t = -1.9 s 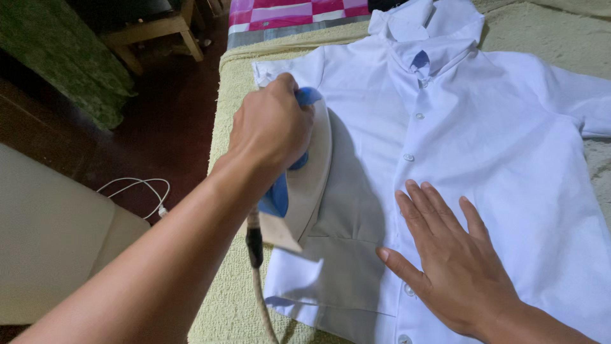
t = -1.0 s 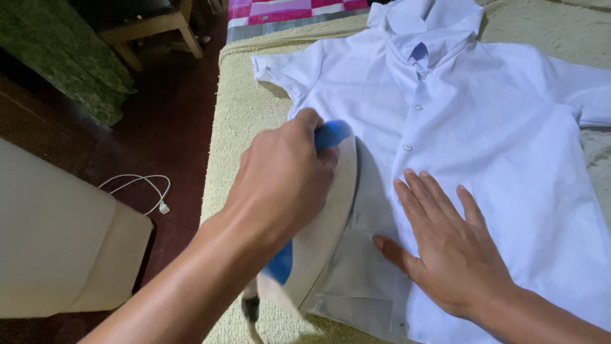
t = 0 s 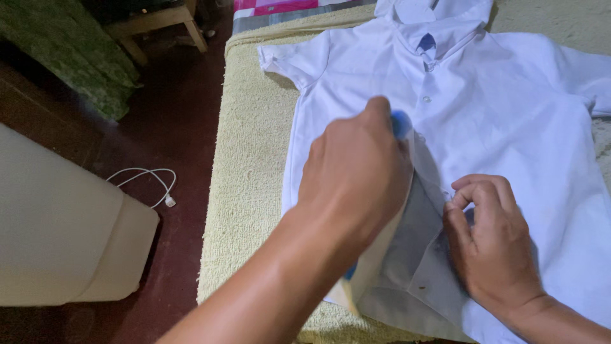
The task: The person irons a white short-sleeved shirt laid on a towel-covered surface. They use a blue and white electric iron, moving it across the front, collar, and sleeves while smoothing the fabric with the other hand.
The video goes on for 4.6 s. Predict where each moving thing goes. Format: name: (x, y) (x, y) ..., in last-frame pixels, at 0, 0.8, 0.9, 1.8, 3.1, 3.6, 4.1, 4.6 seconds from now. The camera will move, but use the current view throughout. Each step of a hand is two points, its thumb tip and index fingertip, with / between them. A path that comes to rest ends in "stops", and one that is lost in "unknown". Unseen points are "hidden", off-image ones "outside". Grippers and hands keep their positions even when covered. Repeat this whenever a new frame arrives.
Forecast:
blue and white electric iron: (377, 210) (395, 211) (392, 188) (305, 184) (301, 119) (333, 131) (354, 141) (355, 138)
white short-sleeved shirt: (453, 162) (446, 162) (445, 162) (442, 153) stops
left hand: (395, 135)/(381, 128) (410, 130)/(404, 129) (399, 98)/(396, 105) (312, 116)/(303, 112) (318, 53)/(300, 43) (346, 64)/(334, 59) (366, 73)/(358, 71) (373, 73)/(362, 66)
right hand: (448, 206)/(456, 203) (441, 212)/(440, 194) (430, 214)/(429, 197) (389, 238)/(383, 186) (373, 227)/(380, 170) (366, 227)/(373, 166) (374, 228)/(380, 167) (375, 228)/(382, 171)

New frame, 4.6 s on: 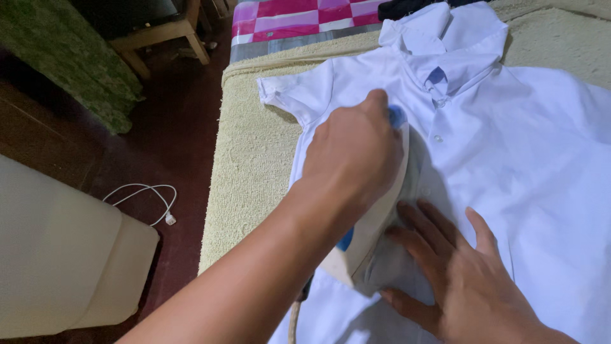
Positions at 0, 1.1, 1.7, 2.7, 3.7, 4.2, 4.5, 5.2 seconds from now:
blue and white electric iron: (368, 196) (333, 163) (320, 182) (339, 253) (397, 272) (405, 266) (405, 289) (393, 252)
left hand: (389, 127)/(377, 116) (343, 91)/(334, 81) (337, 113)/(319, 103) (357, 180)/(337, 171) (421, 201)/(402, 185) (441, 195)/(418, 181) (435, 227)/(409, 216) (423, 181)/(400, 172)
right hand: (388, 293)/(396, 228) (388, 288)/(398, 226) (393, 288)/(399, 225) (392, 285)/(400, 223) (439, 250)/(446, 229) (503, 220)/(518, 206) (468, 229)/(483, 215) (434, 249)/(437, 227)

